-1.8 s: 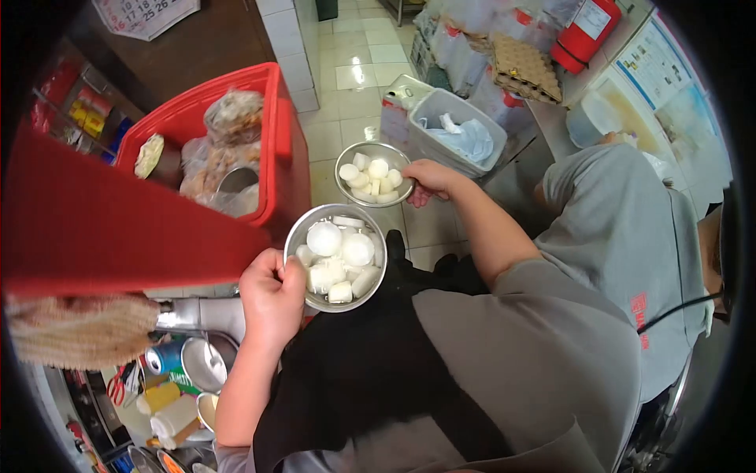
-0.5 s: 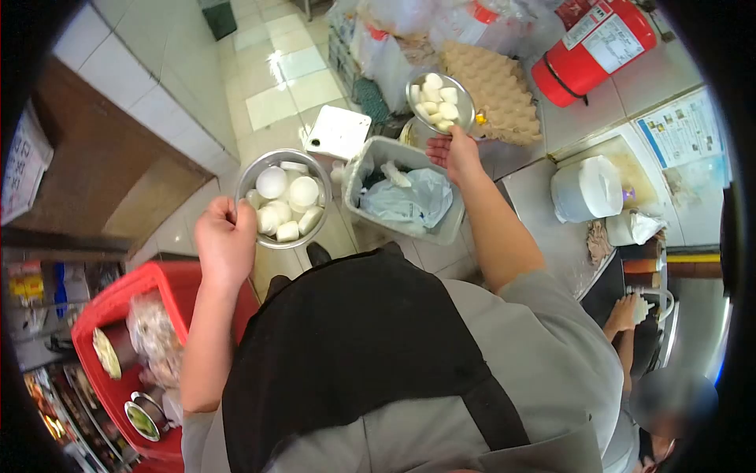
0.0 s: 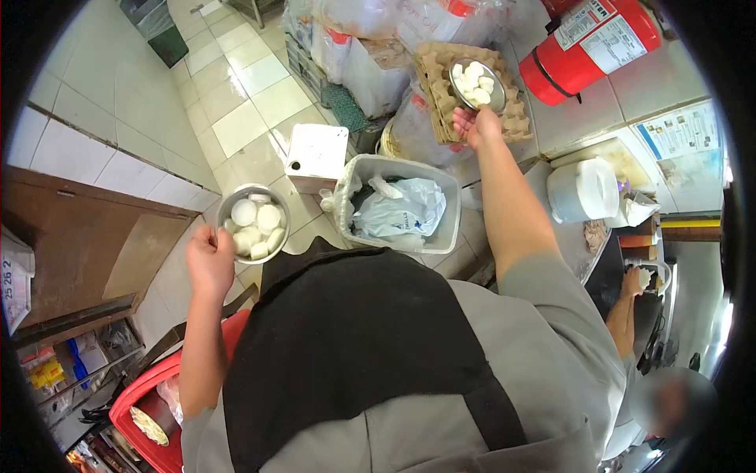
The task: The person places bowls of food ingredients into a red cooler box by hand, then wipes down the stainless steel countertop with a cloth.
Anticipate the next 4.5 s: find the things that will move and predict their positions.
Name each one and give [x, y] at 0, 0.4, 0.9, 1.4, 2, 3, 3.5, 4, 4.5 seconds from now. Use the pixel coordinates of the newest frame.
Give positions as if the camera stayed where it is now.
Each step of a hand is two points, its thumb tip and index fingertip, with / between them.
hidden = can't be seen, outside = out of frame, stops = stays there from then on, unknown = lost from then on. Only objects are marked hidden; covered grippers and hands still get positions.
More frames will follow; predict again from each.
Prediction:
deep steel pot of white radish slices: [253, 223] [272, 202] [326, 170] [401, 87] [316, 1] [298, 44] [264, 162] [126, 359] [179, 459]
shallow steel bowl of white radish pieces: [477, 86] [487, 69] [488, 67] [488, 67] [488, 67] [488, 67] [488, 67] [489, 62] [386, 54]
left hand: [222, 230]/[218, 249] [243, 207]/[242, 226] [300, 150]/[295, 166] [369, 51]/[354, 25] outside [247, 9]/[238, 13] [227, 169]/[235, 180] [144, 434]/[148, 424] outside
right hand: [477, 106]/[464, 107] [489, 80]/[470, 86] [464, 98]/[441, 110] [401, 64]/[365, 59] outside [327, 6]/[291, 16] [470, 84]/[443, 86] [487, 73]/[479, 79] [405, 75]/[397, 88]

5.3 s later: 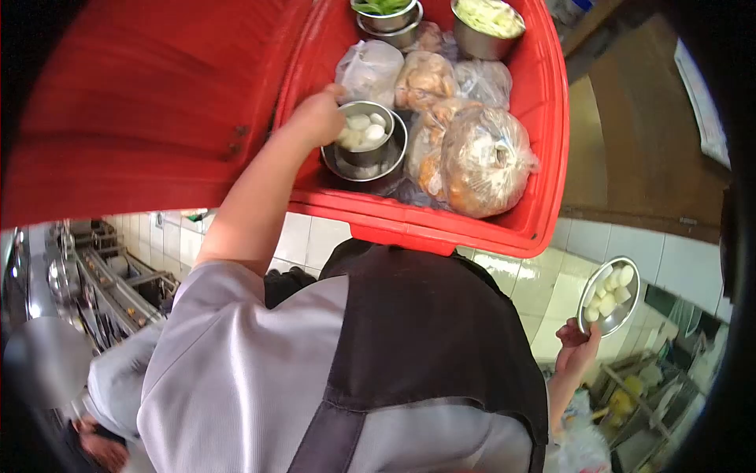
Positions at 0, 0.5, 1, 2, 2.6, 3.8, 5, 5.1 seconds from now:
deep steel pot of white radish slices: [363, 132] [365, 132] [351, 82] [356, 133] [352, 150] [352, 150] hidden hidden
shallow steel bowl of white radish pieces: [610, 297] [616, 228] [599, 213] [525, 173] [353, 114] stops
left hand: [337, 112]/[338, 96] [353, 152]/[357, 138] [342, 114]/[338, 97] [326, 113]/[322, 113] [262, 241]/[265, 245] [294, 324]/[292, 328] [274, 336]/[278, 341] [270, 338]/[274, 341]
right hand: [596, 323]/[585, 314] [617, 260]/[601, 251] [607, 245]/[589, 236] [555, 205]/[529, 213] [383, 122]/[396, 144] [351, 224]/[356, 203] [322, 202]/[334, 195] [326, 196]/[338, 191]

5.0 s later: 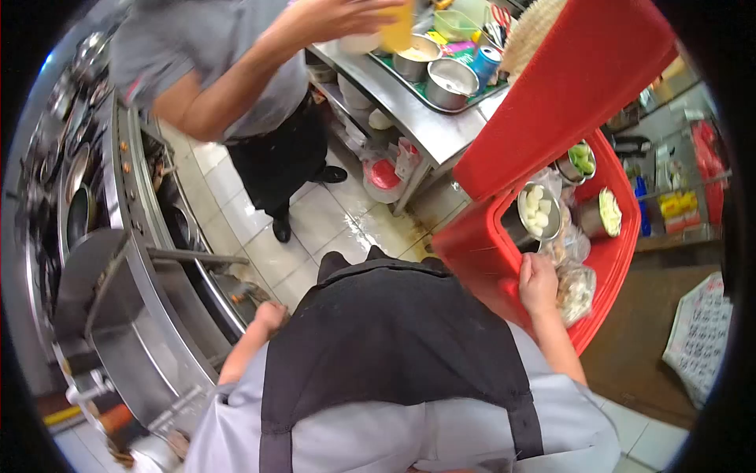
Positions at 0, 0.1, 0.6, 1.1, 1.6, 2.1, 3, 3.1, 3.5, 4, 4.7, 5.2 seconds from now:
white radish slice: hidden hidden [298, 25] [298, 25] [298, 25] [301, 23] [398, 27] [403, 54] [481, 142] hidden hidden hidden
purple cloth: hidden hidden [306, 6] [306, 6] [306, 6] [306, 6] [306, 6] [306, 6] [306, 6] [306, 6] [306, 6] outside
left hand: [285, 306]/[282, 312] [279, 305]/[278, 310] [300, 270]/[295, 273] [325, 186]/[316, 190] [298, 66]/[295, 69] [301, 25]/[300, 20] [386, 20]/[400, 17] [389, 44]/[405, 40] [413, 85]/[445, 84] [427, 36]/[442, 38] outside outside
right hand: [527, 257]/[526, 257] [527, 255]/[527, 256] [528, 253]/[528, 261] [529, 260]/[526, 268] [537, 248]/[536, 252] [551, 247]/[552, 254] [492, 144]/[487, 142] [431, 107]/[446, 96] [482, 146]/[490, 140] [560, 224]/[562, 226] [632, 295]/[633, 267] [552, 5]/[614, 46]

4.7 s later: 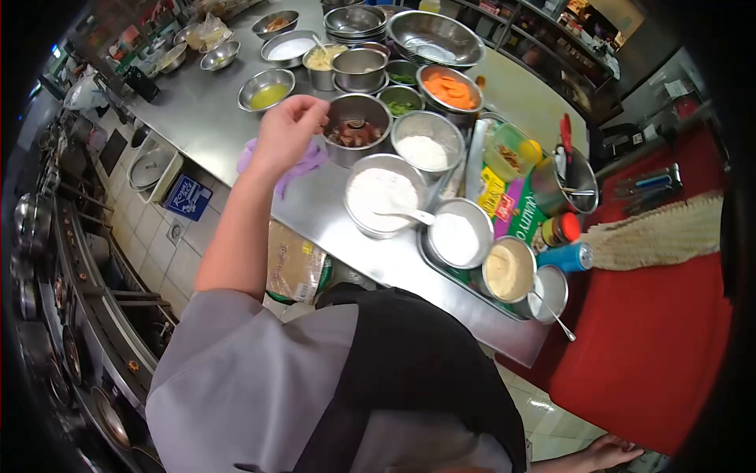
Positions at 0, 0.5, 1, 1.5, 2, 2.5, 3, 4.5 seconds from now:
purple cloth: [287, 161] [257, 149] [214, 136] stops
steel pot of dark mushrooms: [356, 128] [356, 128] [356, 128] [356, 128] [356, 128] [356, 128] [333, 128] [309, 154]
stacked steel cups with pale round pieces: [359, 71] [359, 71] [359, 71] [359, 71] [362, 71] [351, 70] [355, 75] [333, 95]
left hand: [327, 108]/[327, 111] [307, 138]/[305, 136] [297, 98]/[296, 97] [332, 106]/[332, 87] [334, 100]/[330, 71] [336, 95]/[319, 69] [341, 107]/[336, 90] [318, 131]/[315, 112]
right hand: [636, 449]/[643, 429] [660, 427]/[664, 439] [657, 426]/[660, 435] stops

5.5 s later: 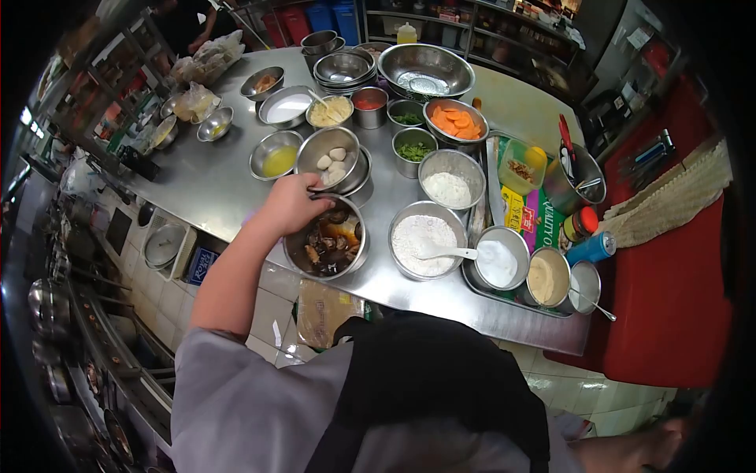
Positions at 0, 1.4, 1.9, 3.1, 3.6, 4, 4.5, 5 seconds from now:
steel pot of dark mushrooms: [325, 236] [251, 306] [370, 283] [634, 412] [657, 364] [630, 392] [603, 401] [582, 406]
stacked steel cups with pale round pieces: [332, 162] [238, 233] [380, 180] [630, 280] hidden hidden hidden hidden
steel cup of chopped green herbs: [413, 151] [380, 164] [538, 308] [635, 422] [665, 376] [675, 362] [685, 358] [691, 346]
steel cup of dark green leaves: [406, 116] [367, 118] [552, 227] [662, 416] [687, 364] [693, 347] [701, 339] [703, 325]
left hand: [328, 205]/[316, 195] [242, 277]/[235, 268] [325, 219]/[330, 204] [610, 306]/[625, 299] [625, 286]/[636, 278] [619, 320]/[625, 301] [587, 307]/[585, 289] [571, 386]/[562, 379]

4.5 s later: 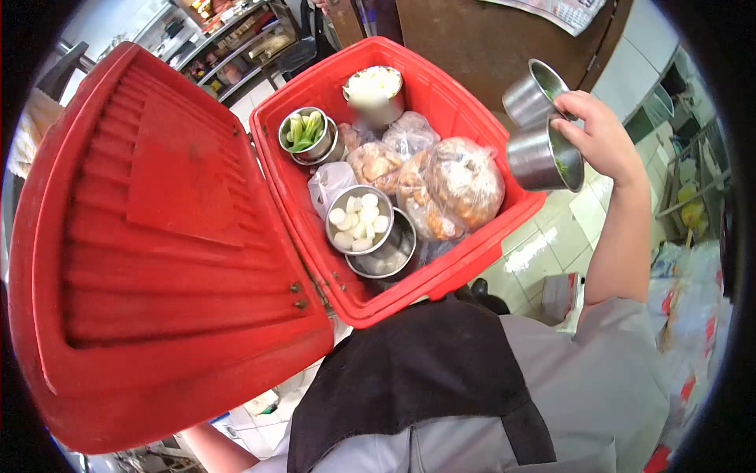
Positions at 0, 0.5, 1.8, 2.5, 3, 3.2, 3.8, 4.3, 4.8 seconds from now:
steel pot of dark mushrooms: [235, 408] [270, 409] [441, 384] [557, 301] [611, 311] [614, 317] [598, 309] [447, 119] [412, 121]
stacked steel cups with pale round pieces: hidden hidden [359, 408] [501, 349] [591, 383] [596, 388] [569, 376] [376, 92] [365, 118]
steel cup of chopped green herbs: [546, 157] [562, 110] [521, 66] [427, 91] [402, 147] [398, 153] [397, 150] [406, 43] [457, 18]
steel cup of dark green leaves: [535, 95] [539, 63] [485, 38] [389, 86] [382, 174] [378, 181] [368, 167] [371, 26] outside
left hand: [165, 356]/[158, 348] [226, 399]/[217, 396] [407, 411]/[395, 418] [555, 338]/[549, 347] [622, 351]/[617, 359] [623, 356]/[618, 363] [608, 349]/[600, 358] [418, 107]/[401, 117] [396, 121]/[385, 131]
right hand: [561, 125]/[561, 111] [565, 85]/[560, 75] [511, 42]/[503, 36] [408, 82]/[403, 83] [387, 153]/[387, 159] [382, 157]/[381, 167] [377, 150]/[373, 160] [390, 26]/[381, 27] outside

